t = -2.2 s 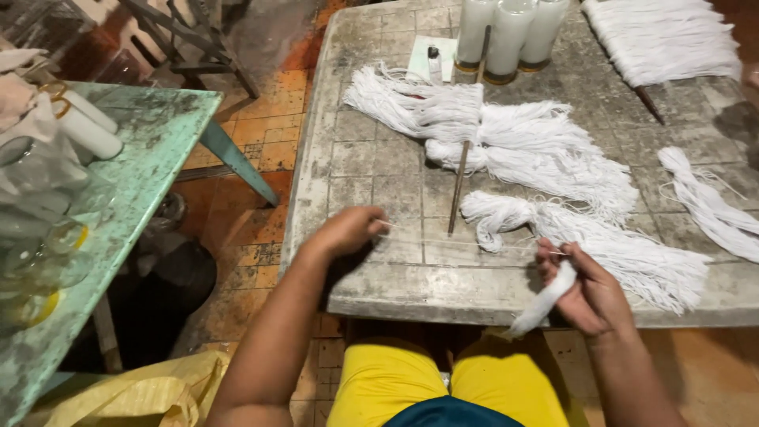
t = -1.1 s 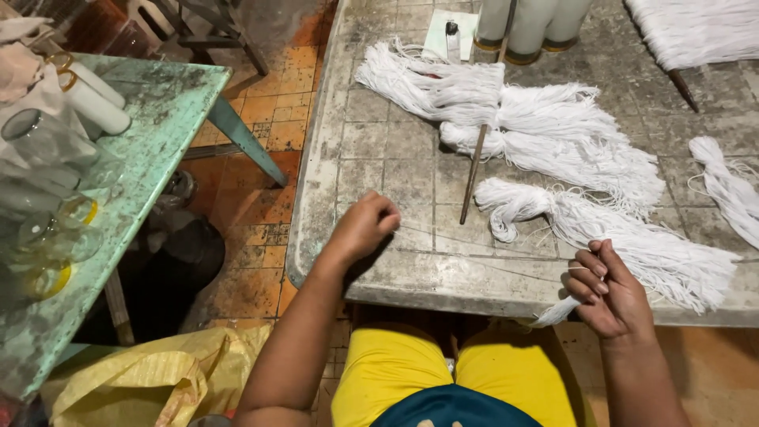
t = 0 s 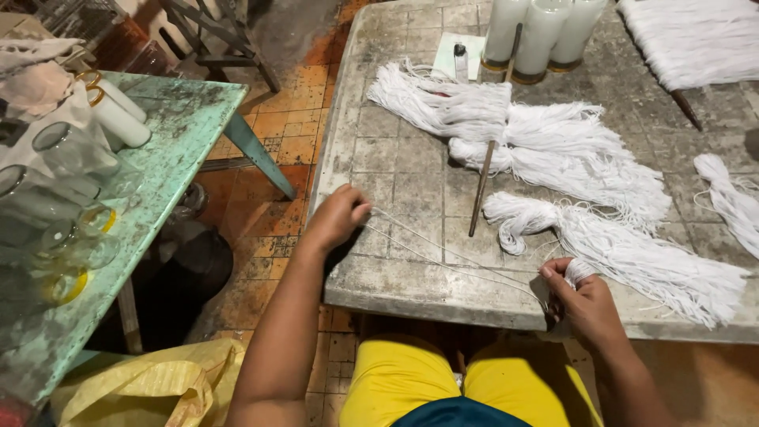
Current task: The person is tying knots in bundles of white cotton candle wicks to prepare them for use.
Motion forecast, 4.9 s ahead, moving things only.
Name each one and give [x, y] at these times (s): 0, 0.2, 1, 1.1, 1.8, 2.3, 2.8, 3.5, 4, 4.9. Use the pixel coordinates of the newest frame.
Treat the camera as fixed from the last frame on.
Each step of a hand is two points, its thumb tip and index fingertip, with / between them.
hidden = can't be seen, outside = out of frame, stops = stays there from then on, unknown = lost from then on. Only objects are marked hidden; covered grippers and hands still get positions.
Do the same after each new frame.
small looped bunch of white wicks: [578, 273] [576, 273] [660, 293] [586, 305] [575, 291] [563, 290] [581, 295] [542, 316] [713, 333] [574, 258]
single white wick strand: [457, 255] [454, 259] [459, 271] [460, 273] [419, 271] [420, 267] [423, 272] [430, 273] hidden hidden
left hand: [369, 208]/[367, 215] [363, 220]/[361, 226] [357, 239]/[356, 234] [399, 243]/[404, 229] [525, 293]/[524, 288] [515, 276]/[511, 271] [523, 286]/[518, 281] [533, 287]/[534, 287] [493, 236]/[496, 233] [486, 233]/[486, 235]
right hand: [546, 271]/[540, 277] [544, 272]/[539, 281] [599, 275]/[629, 241] [538, 293]/[558, 257] [539, 280]/[540, 276] [519, 286]/[518, 283] [536, 283]/[539, 280] [514, 345]/[518, 338] outside [534, 263]/[544, 226]

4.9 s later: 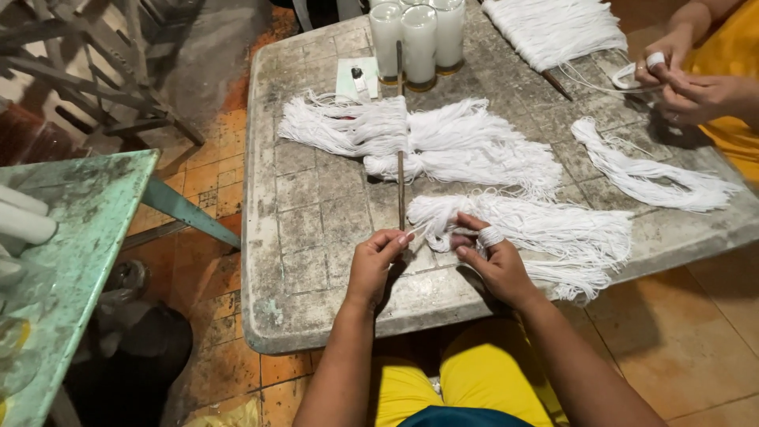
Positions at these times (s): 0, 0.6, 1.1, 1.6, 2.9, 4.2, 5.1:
small looped bunch of white wicks: [491, 238] [473, 258] [509, 275] hidden [465, 228] [452, 258] [587, 255]
single white wick strand: hidden hidden hidden hidden [315, 239] [330, 273] hidden
single white wick strand: hidden hidden hidden hidden [315, 229] [323, 282] [342, 233]
right hand: [459, 252]/[460, 216] [457, 282]/[434, 261] [473, 313]/[447, 257] unknown

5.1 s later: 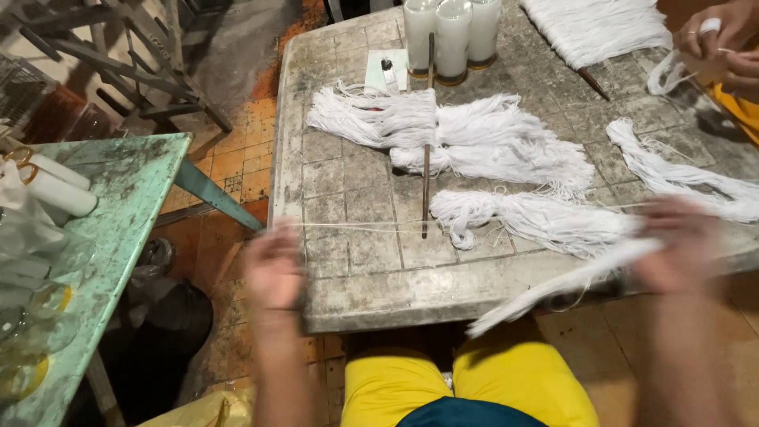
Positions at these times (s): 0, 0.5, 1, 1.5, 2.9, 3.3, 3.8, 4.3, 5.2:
small looped bunch of white wicks: [611, 261] [621, 264] [536, 268] [494, 273] [547, 232] [548, 232] [599, 222] [480, 302] [605, 254]
single white wick strand: hidden hidden hidden [432, 296] [442, 314] [450, 317] [510, 235] [367, 286] [431, 303]
single white wick strand: [362, 225] [365, 205] [368, 185] stops
left hand: [275, 240]/[285, 223] [373, 133]/[372, 138] [495, 302]/[507, 269] [394, 274]/[391, 272] [337, 329]/[329, 329] [348, 288]/[344, 287] [326, 282]/[317, 278] [447, 302]/[448, 271] [347, 310]/[355, 300]
right hand: [655, 221]/[657, 212] [593, 281]/[589, 277] [495, 281]/[492, 280] [472, 294]/[467, 291] [523, 232]/[524, 240] [522, 234]/[525, 248] [577, 223]/[568, 219] [451, 300]/[443, 290] [555, 246]/[551, 243]

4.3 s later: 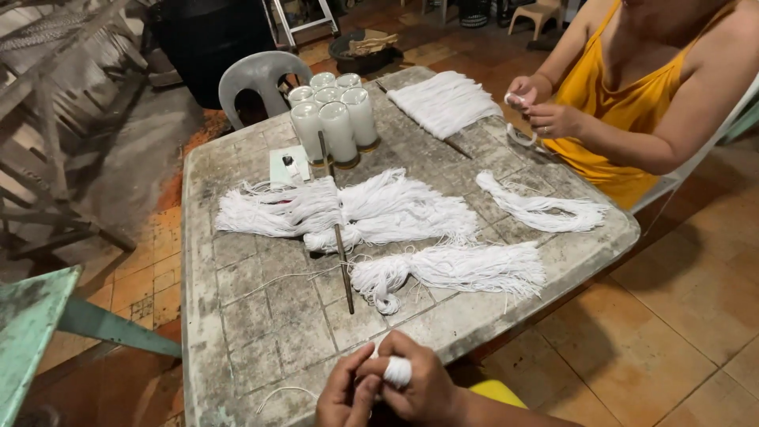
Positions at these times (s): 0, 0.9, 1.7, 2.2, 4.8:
small looped bunch of white wicks: [397, 371] [480, 297] [414, 372] [392, 369] [440, 285]
single white wick strand: [288, 390] [359, 385] [372, 383] hidden hidden
left hand: [374, 379]/[370, 346] [280, 422]/[288, 407] [371, 387]/[373, 377] [387, 396]/[387, 392] [431, 353]/[452, 333]
right hand: [371, 378]/[361, 370] [443, 300]/[439, 298] [378, 378]/[375, 375] [374, 394]/[369, 389] [411, 293]/[407, 277]

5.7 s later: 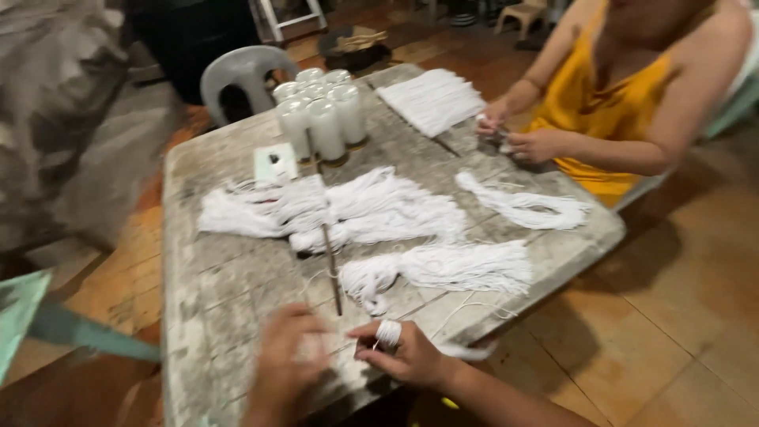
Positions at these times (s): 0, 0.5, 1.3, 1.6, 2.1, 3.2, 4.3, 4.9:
small looped bunch of white wicks: [389, 334] [391, 367] [432, 289] [437, 279] [440, 279] [472, 274] [426, 347] [408, 348]
single white wick strand: [338, 336] [339, 379] hidden hidden [360, 328] hidden [279, 379] [278, 387]
left hand: [325, 349]/[329, 327] [305, 359]/[317, 329] [280, 354]/[287, 369] [202, 348]/[203, 340] [270, 326]/[265, 326] [238, 370]/[231, 365] [364, 368]/[365, 363] [361, 364]/[360, 356]
right hand: [363, 356]/[352, 336] [374, 380]/[370, 373] [416, 301]/[411, 301] [422, 287]/[420, 284] [418, 286]/[417, 285] [447, 283]/[442, 262] [381, 361]/[381, 316] [374, 368]/[375, 365]

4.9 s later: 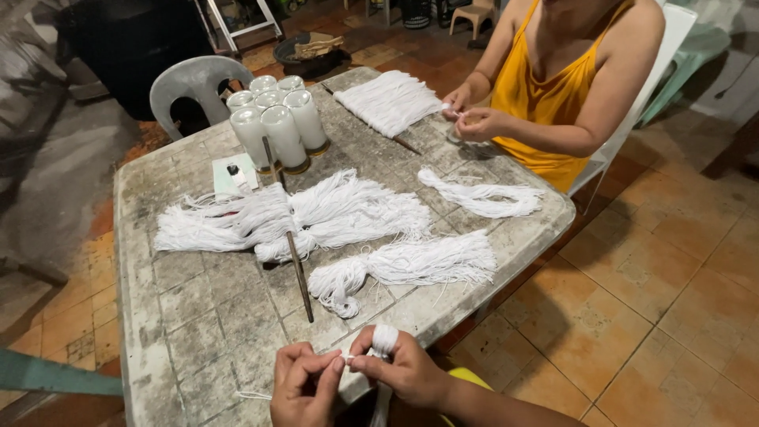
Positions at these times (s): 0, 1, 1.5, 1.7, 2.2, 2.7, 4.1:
small looped bunch of white wicks: [384, 340] [408, 334] [394, 351] [381, 386] [481, 279] [374, 269] [399, 266]
single white wick strand: [256, 395] [360, 350] [281, 409] [284, 407] hidden hidden hidden
left hand: [340, 362]/[338, 355] [357, 357]/[357, 357] [355, 363]/[359, 358] [360, 363]/[364, 365] [381, 405]/[379, 409] [291, 321]/[289, 318] outside
right hand: [352, 364]/[354, 361] [368, 348]/[369, 350] [382, 393]/[367, 359] outside/[353, 425] [524, 193]/[514, 179] [354, 285]/[347, 267] [367, 268]/[363, 263]

